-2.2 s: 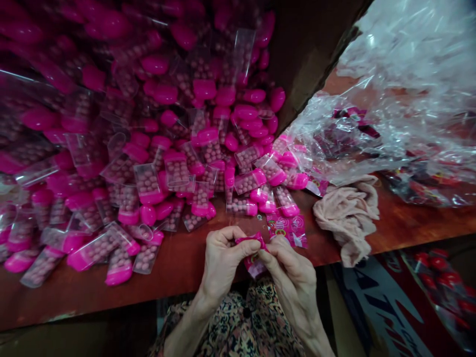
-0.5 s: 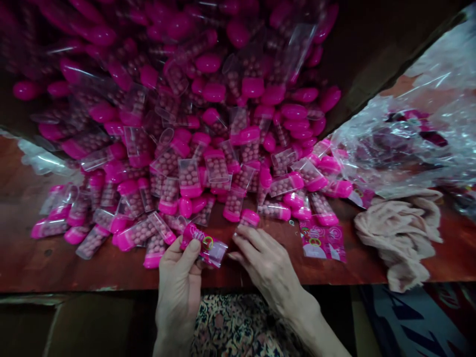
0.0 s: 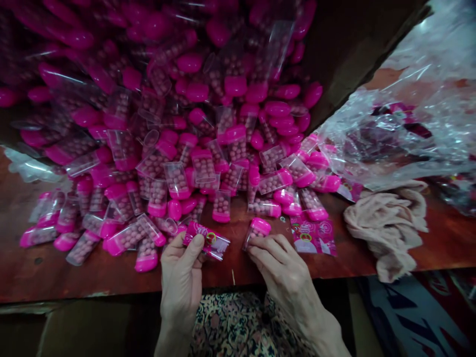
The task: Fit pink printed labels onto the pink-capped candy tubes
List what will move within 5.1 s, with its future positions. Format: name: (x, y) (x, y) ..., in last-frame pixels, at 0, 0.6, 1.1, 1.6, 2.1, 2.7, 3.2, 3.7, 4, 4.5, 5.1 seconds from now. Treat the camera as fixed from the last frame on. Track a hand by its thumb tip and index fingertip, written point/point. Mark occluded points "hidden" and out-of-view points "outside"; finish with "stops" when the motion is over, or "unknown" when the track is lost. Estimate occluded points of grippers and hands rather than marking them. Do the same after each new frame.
pink printed label sleeve: (207, 241) (216, 235) (222, 235) (227, 232) (232, 228) (240, 230) (236, 230) (231, 227) (234, 227) (233, 227) (244, 235)
pink-capped candy tube: (256, 235) (261, 242) (256, 255) (253, 257) (254, 255) (258, 257) (253, 255) (246, 254) (243, 254) (244, 253) (251, 251)
left hand: (204, 232)/(197, 231) (212, 228)/(209, 227) (218, 226)/(215, 226) (224, 228)/(220, 227) (240, 235)/(229, 222) (254, 251)/(243, 222) (256, 248)/(252, 244) (248, 241)/(251, 245) (249, 241)/(249, 246) (243, 242)/(246, 252) (253, 248)/(256, 256)
right hand: (256, 252)/(244, 251) (259, 246)/(266, 224) (249, 263)/(257, 234) (250, 265)/(253, 237) (248, 264)/(249, 235) (250, 262)/(260, 223) (248, 261)/(260, 226) (242, 277)/(259, 227) (245, 274)/(258, 229) (244, 272)/(256, 229) (249, 269)/(261, 228)

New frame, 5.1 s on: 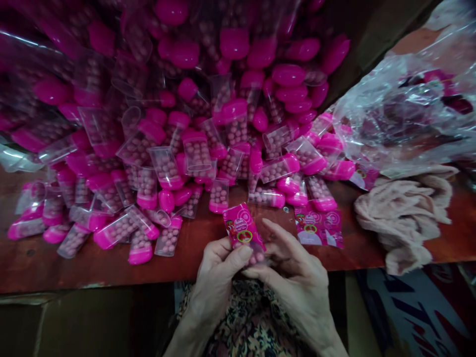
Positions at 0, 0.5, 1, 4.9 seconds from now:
pink-capped candy tube: (168, 238) (168, 238) (168, 238) (194, 247)
left hand: (252, 244)/(255, 252) (256, 260)/(259, 261) (245, 244)/(248, 238) (197, 261)/(194, 255)
right hand: (248, 265)/(262, 221) (250, 268)/(251, 245) (246, 262)/(250, 240) (358, 233)/(373, 225)

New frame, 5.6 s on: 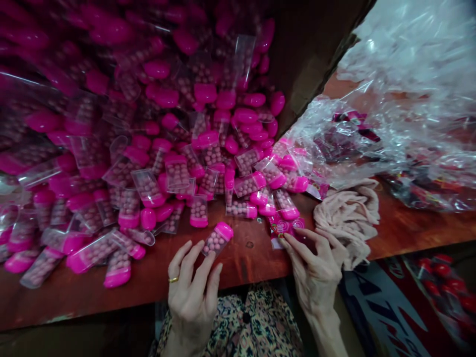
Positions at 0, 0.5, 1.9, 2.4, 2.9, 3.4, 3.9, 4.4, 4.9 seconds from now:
pink printed label sleeve: (286, 231) (279, 237) (223, 248) (180, 250) (184, 245) (185, 243) (189, 240) (193, 239) (194, 234)
pink-capped candy tube: (217, 239) (216, 239) (216, 239) (216, 238) (230, 241) (241, 241) (222, 252) stops
left hand: (212, 264)/(215, 254) (255, 261)/(252, 242) (228, 251)/(222, 234) (180, 242)/(176, 245) (180, 238)/(180, 238) (179, 234)/(179, 235) (184, 233)/(184, 234) (191, 232)/(191, 230) (200, 238)/(195, 231)
right hand: (288, 239)/(286, 235) (282, 249)/(278, 246) (240, 257)/(238, 267) (216, 248)/(210, 234) (229, 250)/(232, 231) (243, 250)/(240, 225) (229, 264)/(220, 247) (226, 270)/(213, 256) (229, 270)/(215, 256)

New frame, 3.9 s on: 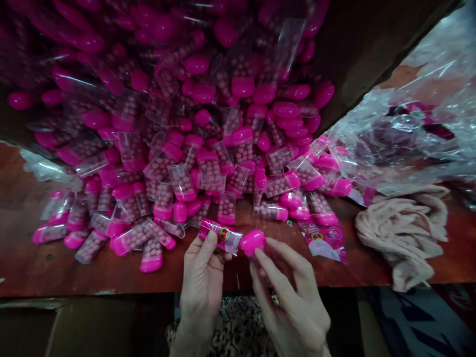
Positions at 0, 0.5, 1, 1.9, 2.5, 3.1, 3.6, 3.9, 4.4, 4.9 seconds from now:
pink printed label sleeve: (220, 237) (225, 236) (227, 231) (231, 227) (240, 229) (233, 230) (222, 223) (221, 225) (220, 229) (229, 227)
pink-capped candy tube: (257, 253) (252, 253) (253, 253) (251, 250) (259, 250) (250, 247) (248, 253) (247, 255) (243, 256) (247, 253)
left hand: (217, 229)/(215, 230) (225, 229)/(223, 227) (234, 237)/(227, 228) (243, 237)/(233, 224) (256, 248)/(250, 232) (249, 246)/(248, 242) (236, 235)/(240, 231) (228, 232)/(239, 233) (220, 238)/(238, 235) (248, 240)/(255, 242)
right hand: (263, 266)/(256, 248) (258, 272)/(247, 257) (261, 272)/(250, 256) (256, 274)/(248, 257) (259, 275)/(256, 260) (256, 278)/(249, 264) (255, 267)/(258, 246) (255, 263)/(252, 258) (248, 266)/(246, 255) (250, 268)/(248, 255)

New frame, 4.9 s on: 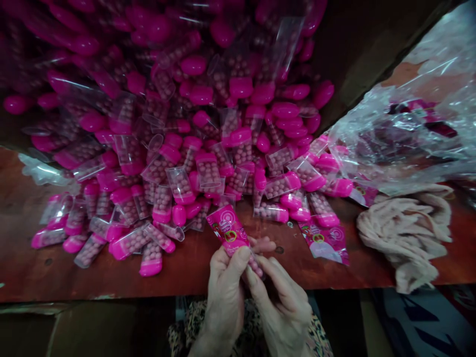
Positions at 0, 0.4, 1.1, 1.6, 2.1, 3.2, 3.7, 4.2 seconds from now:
pink printed label sleeve: (228, 230) (226, 225) (233, 225) (226, 228) (228, 234) (244, 241) (238, 250) (239, 253)
left hand: (247, 243)/(255, 245) (234, 237)/(246, 234) (238, 239)/(257, 238) (231, 235)/(251, 234) (241, 238)/(252, 237) (247, 242)/(263, 243) (235, 244)/(227, 231) (237, 243)/(230, 232)
right hand: (250, 271)/(248, 258) (247, 263)/(243, 255) (252, 265)/(250, 255) (248, 264)/(245, 257) (250, 268)/(248, 257) (245, 265)/(254, 253) (246, 266)/(251, 259) (241, 276)/(250, 257)

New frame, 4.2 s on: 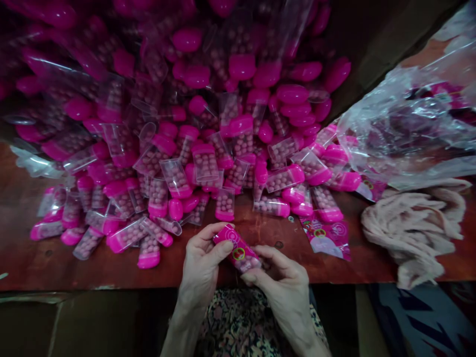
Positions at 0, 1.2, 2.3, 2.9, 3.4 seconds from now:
pink printed label sleeve: (237, 249) (226, 240) (235, 244) (234, 241) (231, 240)
pink-capped candy tube: (241, 254) (230, 243) (239, 247) (238, 244) (235, 243)
left hand: (234, 239)/(227, 227) (219, 228)/(214, 220) (227, 232)/(220, 222) (230, 232)/(223, 221) (225, 224)/(219, 219)
right hand: (238, 271)/(248, 253) (260, 255)/(256, 242) (268, 246)/(263, 242) (252, 254)/(249, 245) (245, 266)/(256, 244)

